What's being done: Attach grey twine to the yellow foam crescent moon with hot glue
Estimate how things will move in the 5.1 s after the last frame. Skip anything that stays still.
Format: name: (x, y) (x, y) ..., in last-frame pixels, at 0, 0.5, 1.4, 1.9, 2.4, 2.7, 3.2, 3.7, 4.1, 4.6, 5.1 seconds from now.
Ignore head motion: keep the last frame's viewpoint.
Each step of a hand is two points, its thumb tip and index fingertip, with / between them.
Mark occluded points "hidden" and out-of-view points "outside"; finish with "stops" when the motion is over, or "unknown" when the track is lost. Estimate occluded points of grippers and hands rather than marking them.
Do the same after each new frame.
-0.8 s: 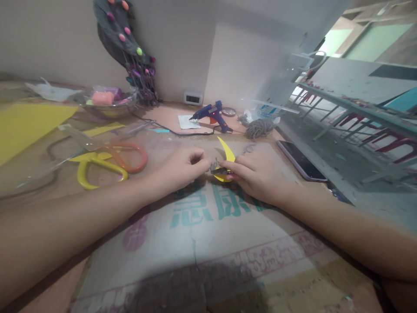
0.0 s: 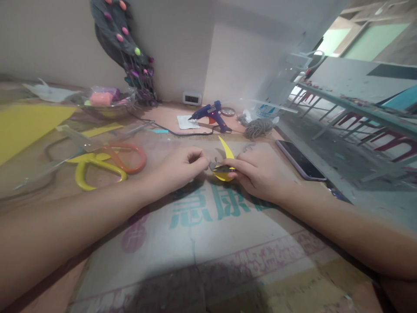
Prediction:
yellow foam crescent moon: (231, 161) (232, 160) (231, 162) (231, 162) (232, 161) (233, 160) (230, 161) (232, 160) (230, 160) (247, 172) (256, 179)
small dark thread snips: (223, 170) (222, 171) (223, 170) (222, 171) (219, 172) (219, 172) (223, 171) (219, 172) (223, 171) (233, 139) (230, 144)
left hand: (208, 161)/(203, 172) (209, 161)/(203, 173) (209, 161)/(203, 173) (208, 162)/(203, 174) (209, 163)/(204, 175) (209, 162)/(203, 175) (208, 162)/(202, 174) (209, 162)/(202, 174) (209, 161)/(203, 173) (217, 165)/(208, 178) (212, 161)/(206, 174)
right hand: (229, 172)/(223, 165) (229, 172)/(222, 166) (229, 173)/(223, 166) (228, 174)/(222, 165) (228, 175)/(222, 166) (232, 175)/(221, 165) (230, 175)/(224, 164) (229, 179)/(221, 166) (231, 176)/(223, 162) (243, 142)/(239, 132) (232, 165)/(219, 159)

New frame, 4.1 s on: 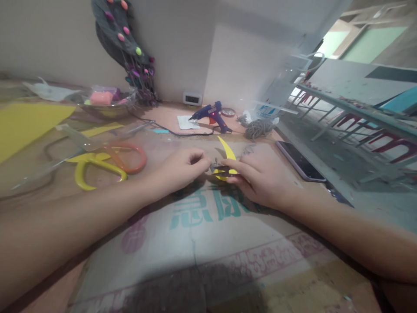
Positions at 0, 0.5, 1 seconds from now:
yellow foam crescent moon: (231, 161) (248, 173) (256, 180)
small dark thread snips: (224, 171) (234, 140) (231, 144)
left hand: (210, 162)/(204, 174) (218, 166)/(208, 178) (213, 161)/(206, 174)
right hand: (231, 176)/(224, 163) (243, 143)/(239, 133) (233, 165)/(219, 160)

